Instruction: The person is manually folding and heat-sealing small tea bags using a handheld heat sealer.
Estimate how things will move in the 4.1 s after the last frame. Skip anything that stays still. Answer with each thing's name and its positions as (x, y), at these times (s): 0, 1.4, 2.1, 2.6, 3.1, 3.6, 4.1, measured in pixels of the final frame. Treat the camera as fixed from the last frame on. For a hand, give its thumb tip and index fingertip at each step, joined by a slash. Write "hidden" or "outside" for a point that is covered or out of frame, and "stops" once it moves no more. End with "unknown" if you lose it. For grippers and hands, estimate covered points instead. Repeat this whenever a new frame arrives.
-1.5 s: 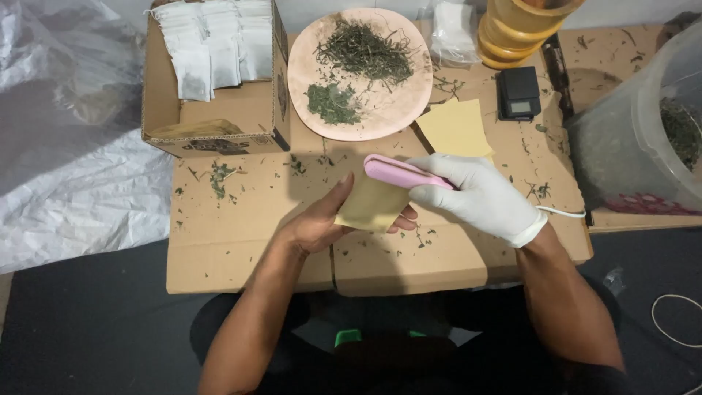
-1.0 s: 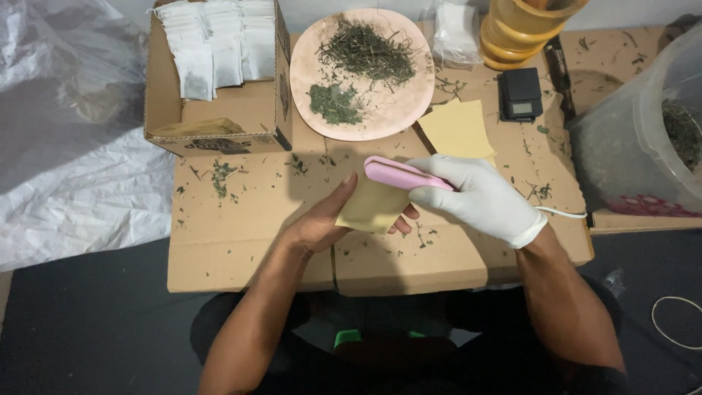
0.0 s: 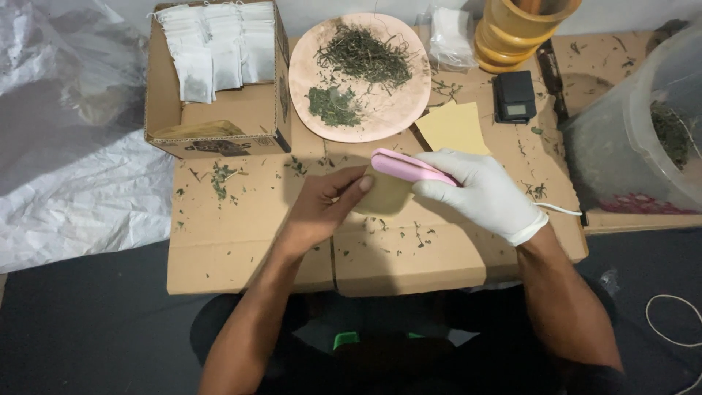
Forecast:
pink handheld heat sealer: (414, 169) (524, 156) (524, 162) (519, 182) stops
yellow-brown paper sachet: (383, 192) (368, 166) (365, 160) (364, 152) (357, 146) (367, 166) (370, 187)
left hand: (363, 181)/(378, 167) (344, 166)/(356, 153) (344, 164)/(352, 156) (338, 160)/(348, 151) (329, 159)/(339, 153) (337, 156)/(342, 146) (354, 192)/(363, 175)
right hand: (419, 190)/(410, 162) (523, 178)/(529, 134) (516, 179)/(535, 166) (518, 143)/(529, 132) (395, 166)/(397, 154) (402, 170)/(404, 163) (378, 185)/(383, 175)

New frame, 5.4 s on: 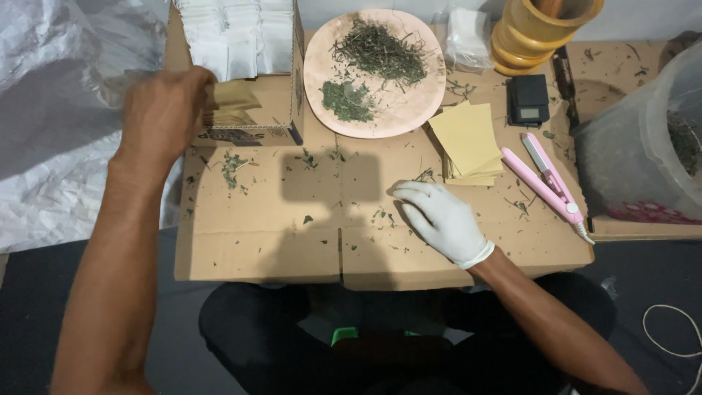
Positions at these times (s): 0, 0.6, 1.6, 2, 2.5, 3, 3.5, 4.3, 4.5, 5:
yellow-brown paper sachet: (228, 97) (223, 114) (224, 115) (224, 116) hidden hidden hidden hidden hidden hidden
white tea bag with string: (211, 59) (211, 59) (211, 59) (211, 59) (221, 61) (220, 60) (239, 54) (397, 162) (405, 173) (436, 173)
left hand: (201, 94)/(202, 82) (197, 110)/(200, 104) (236, 111)/(235, 109) (203, 66)/(207, 63) (220, 73)/(206, 63) (199, 55)/(195, 52) (244, 55)/(245, 47) (404, 180)/(391, 169) (407, 175)/(390, 122) (353, 143)/(355, 126)
right hand: (407, 209)/(396, 193) (392, 189)/(383, 175) (392, 186)/(383, 175) (394, 184)/(387, 172) (391, 185)/(385, 172) (394, 184)/(386, 173) (395, 185)/(389, 173) (413, 155)/(403, 151) (418, 156)/(404, 158) (446, 153)/(434, 149)

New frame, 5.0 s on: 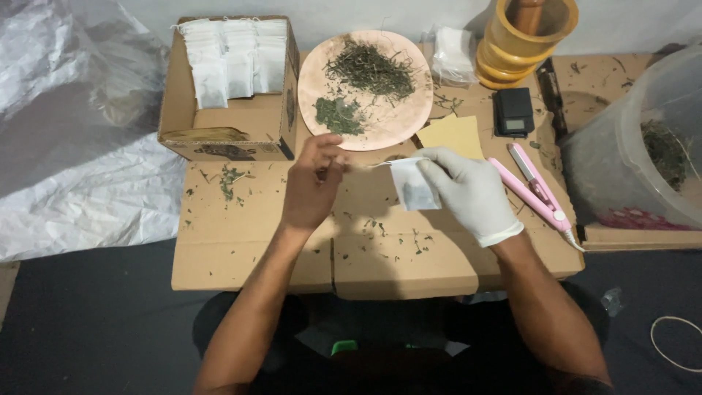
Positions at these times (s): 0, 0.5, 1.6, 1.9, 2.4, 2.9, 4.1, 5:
pink handheld heat sealer: (532, 190) (532, 190) (518, 176) (527, 189) (448, 207) (424, 207) (419, 210) (393, 193)
white tea bag with string: (415, 184) (405, 191) (362, 186) (370, 195) (395, 219) (401, 226) (406, 231) hidden
left hand: (340, 158)/(342, 143) (396, 207)/(399, 166) (358, 187)/(356, 145) (365, 198)/(364, 154) (388, 218)/(393, 183) (391, 225)/(397, 185) (396, 221)/(406, 191) (378, 203)/(380, 183)
right hand: (427, 166)/(416, 162) (419, 178)/(410, 146) (508, 192)/(538, 188) (532, 214)/(539, 178) (459, 229)/(447, 193) (438, 227)/(426, 196) (424, 227)/(419, 196) (404, 203)/(401, 180)

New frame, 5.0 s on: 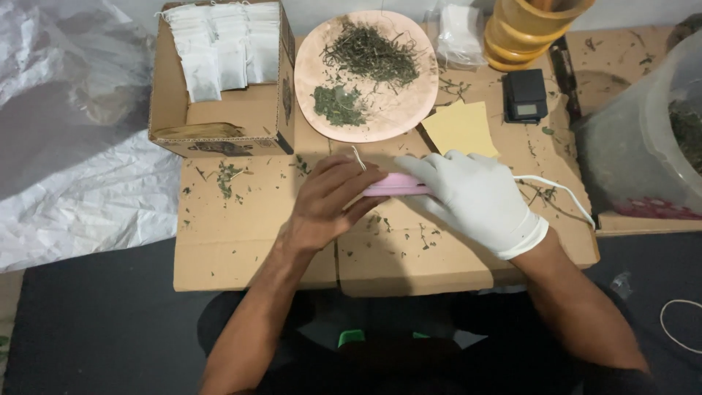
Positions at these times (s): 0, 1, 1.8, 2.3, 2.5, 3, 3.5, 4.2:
pink handheld heat sealer: (401, 185) (395, 183) (403, 165) (401, 161) (400, 157) (397, 158) (401, 156) (404, 159)
left hand: (386, 195)/(388, 175) (377, 191)/(379, 169) (382, 187)/(366, 145) (384, 177)/(386, 173) (384, 176)/(381, 172) (382, 179)/(368, 171) (372, 176)/(376, 167) (357, 168)/(371, 153)
right hand: (413, 195)/(409, 170) (410, 193)/(416, 180) (407, 188)/(402, 158) (406, 182)/(400, 164) (408, 177)/(395, 161) stops

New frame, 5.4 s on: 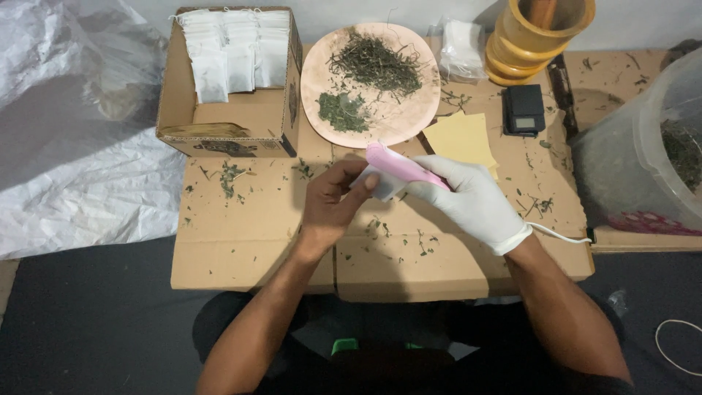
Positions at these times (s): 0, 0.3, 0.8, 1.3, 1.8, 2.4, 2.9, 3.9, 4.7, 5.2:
pink handheld heat sealer: (406, 169) (404, 170) (403, 170) (404, 171) (404, 171) (400, 176) (398, 182) (398, 182) (403, 177) (404, 173)
left hand: (377, 178)/(379, 169) (381, 181)/(378, 173) (370, 174)/(375, 172) (371, 177)/(378, 175) (373, 181)/(378, 177) (382, 193)/(378, 159) (379, 193)/(376, 157) (377, 195)/(367, 139) (373, 190)/(382, 178) (368, 186)/(380, 181)

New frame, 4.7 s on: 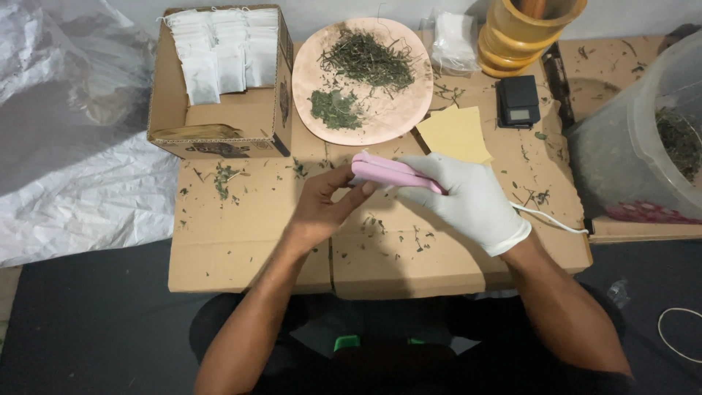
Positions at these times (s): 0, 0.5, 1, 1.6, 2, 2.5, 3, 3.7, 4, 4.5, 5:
pink handheld heat sealer: (397, 173) (394, 170) (380, 186) (425, 188) (517, 174) (523, 175) (514, 180) (512, 189) (511, 194) (508, 202) (508, 202)
white tea bag with string: (371, 184) (377, 187) (374, 194) (356, 166) (342, 158) (341, 156) (340, 155) (345, 157) (346, 158) (345, 158) (373, 179)
yellow-brown paper sachet: (452, 134) (452, 134) (452, 134) (452, 134) (452, 134) (452, 134) (452, 134) (452, 134) (449, 142) (450, 138) (433, 151)
left hand: (367, 188)/(376, 175) (362, 184)/(374, 178) (361, 187)/(372, 183) (339, 167)/(351, 165) (327, 162)/(338, 155) (327, 159)/(337, 156) (325, 157)/(336, 155) (333, 154)/(342, 158) (333, 155)/(342, 159) (335, 155)/(344, 158) (354, 186)/(362, 168)
right hand: (403, 194)/(401, 167) (403, 194)/(398, 167) (406, 199)/(395, 175) (440, 191)/(451, 147) (522, 191)/(540, 154) (522, 192)/(539, 166) (513, 196)/(534, 167) (467, 155)/(501, 119) (469, 159)/(498, 120) (484, 149)/(497, 108) (475, 122)/(468, 111)

